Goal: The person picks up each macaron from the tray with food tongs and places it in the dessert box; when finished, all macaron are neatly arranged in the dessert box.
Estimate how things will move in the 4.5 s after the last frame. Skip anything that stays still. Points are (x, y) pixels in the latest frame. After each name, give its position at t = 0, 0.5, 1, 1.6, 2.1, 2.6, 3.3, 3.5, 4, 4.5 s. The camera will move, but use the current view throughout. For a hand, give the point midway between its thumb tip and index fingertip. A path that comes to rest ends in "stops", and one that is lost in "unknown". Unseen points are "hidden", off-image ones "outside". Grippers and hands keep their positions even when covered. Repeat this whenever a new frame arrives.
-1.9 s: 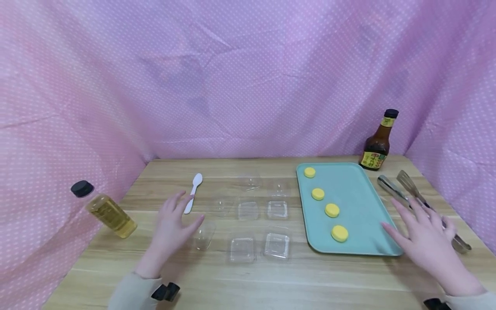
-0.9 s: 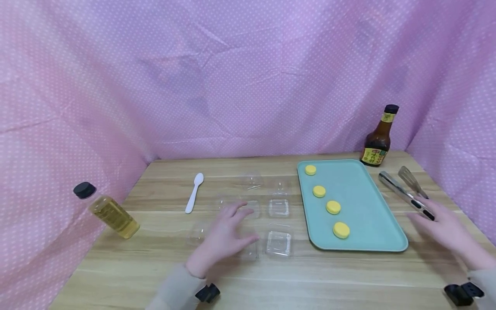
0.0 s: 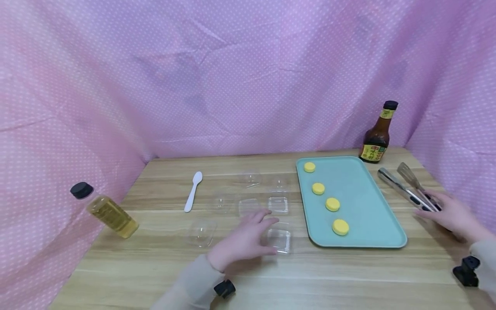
metal food tongs: (418, 194) (417, 193) (415, 192) (414, 192) (416, 193) (421, 191) (409, 193) (401, 197) (389, 199) (381, 213)
right hand: (423, 199) (425, 205) (428, 203) (430, 203) (429, 205) (434, 203) (420, 205) (414, 208) (397, 208) (386, 221)

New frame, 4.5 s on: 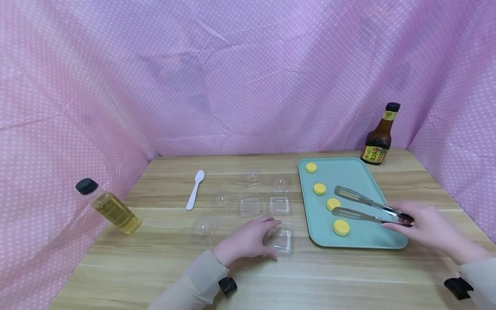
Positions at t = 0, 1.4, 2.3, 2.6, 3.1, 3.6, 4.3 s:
metal food tongs: (382, 214) (387, 227) (388, 228) (388, 228) (387, 229) (384, 224) (365, 222)
yellow macaron: (341, 227) (341, 227) (341, 227) (341, 227) (340, 227) (337, 223) (317, 219)
right hand: (386, 222) (389, 233) (389, 234) (389, 234) (388, 234) (386, 230) (362, 228)

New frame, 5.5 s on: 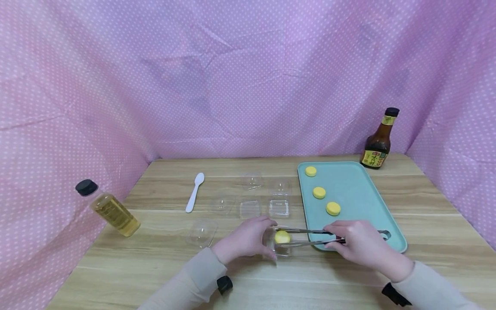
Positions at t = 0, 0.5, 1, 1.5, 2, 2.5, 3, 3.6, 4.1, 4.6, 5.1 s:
metal food tongs: (324, 237) (321, 238) (319, 237) (319, 237) (332, 231) (337, 229) (342, 228) (346, 229) (347, 230) (347, 231) (356, 225)
left hand: (276, 244) (276, 244) (276, 244) (276, 244) (276, 243) (276, 228) (272, 209) (273, 204) stops
right hand: (324, 242) (320, 242) (320, 241) (320, 241) (331, 235) (335, 234) (341, 233) (345, 235) (346, 235) (347, 236) (354, 229)

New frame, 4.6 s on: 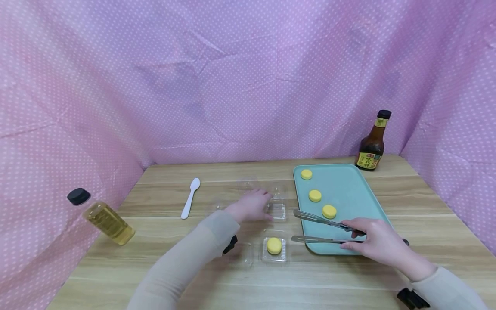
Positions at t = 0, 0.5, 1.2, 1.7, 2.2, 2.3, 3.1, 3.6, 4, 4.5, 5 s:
metal food tongs: (343, 233) (351, 227) (374, 217) (374, 218) (375, 218) (375, 218) (375, 218) (375, 217) (376, 216) (372, 213) (363, 210)
yellow macaron: (329, 211) (329, 211) (329, 211) (329, 211) (329, 211) (329, 211) (329, 211) (329, 211) (328, 210) (324, 207) (316, 205)
right hand: (342, 239) (349, 232) (374, 222) (374, 223) (375, 224) (375, 224) (375, 222) (375, 221) (376, 219) (372, 217) (364, 213)

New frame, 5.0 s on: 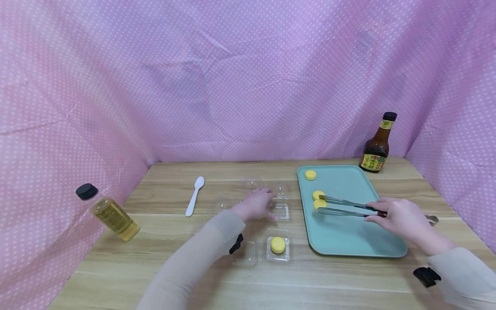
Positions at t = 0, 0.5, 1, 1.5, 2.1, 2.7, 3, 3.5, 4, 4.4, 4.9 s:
metal food tongs: (367, 211) (355, 209) (340, 208) (324, 208) (318, 207) (317, 207) (319, 207) stops
yellow macaron: (320, 205) (308, 205) (295, 204) (285, 205) (281, 207) stops
left hand: (276, 208) (276, 209) (276, 208) (276, 208) (276, 209) (276, 209) (276, 208) (277, 209) (277, 209) (275, 206) (254, 200)
right hand: (369, 215) (355, 213) (339, 212) (326, 210) stops

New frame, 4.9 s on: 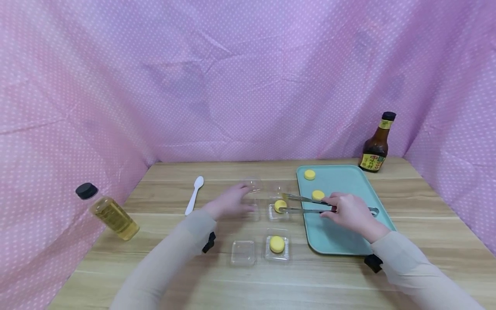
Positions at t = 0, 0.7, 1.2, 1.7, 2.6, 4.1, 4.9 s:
metal food tongs: (321, 207) (324, 206) (326, 205) (339, 203) (359, 198) stops
left hand: (253, 199) (242, 207) stops
right hand: (322, 210) (323, 209) (325, 207) (337, 206) (358, 201) stops

